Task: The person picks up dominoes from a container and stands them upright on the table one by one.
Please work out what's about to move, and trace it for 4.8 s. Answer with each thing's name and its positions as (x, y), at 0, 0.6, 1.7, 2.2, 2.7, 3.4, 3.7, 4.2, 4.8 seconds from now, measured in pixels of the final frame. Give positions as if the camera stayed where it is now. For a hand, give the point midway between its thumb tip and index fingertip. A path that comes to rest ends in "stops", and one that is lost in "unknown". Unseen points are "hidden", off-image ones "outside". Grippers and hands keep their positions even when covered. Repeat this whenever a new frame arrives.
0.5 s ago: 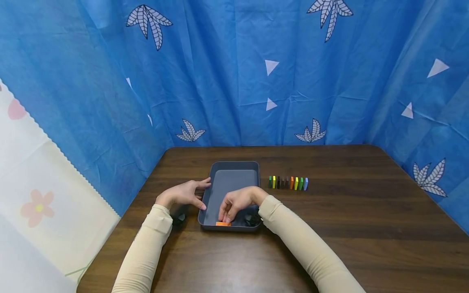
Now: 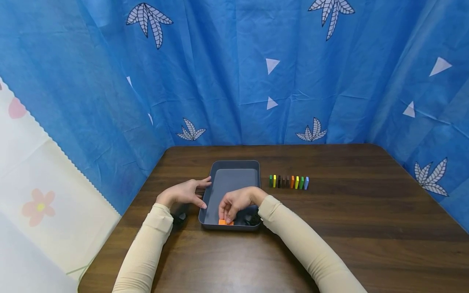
orange domino: (226, 222) (225, 222) (245, 182) (266, 175) (291, 167) (317, 173) (316, 179) (312, 183) (311, 184)
right hand: (224, 225) (223, 223) (245, 182) (267, 175) (290, 164) (317, 172) (317, 177) (312, 183) (311, 184)

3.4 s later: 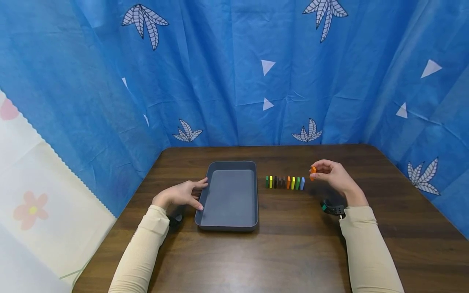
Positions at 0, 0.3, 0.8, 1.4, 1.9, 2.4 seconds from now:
orange domino: (312, 173) (312, 179) (308, 184) stops
right hand: (312, 172) (312, 177) (308, 183) stops

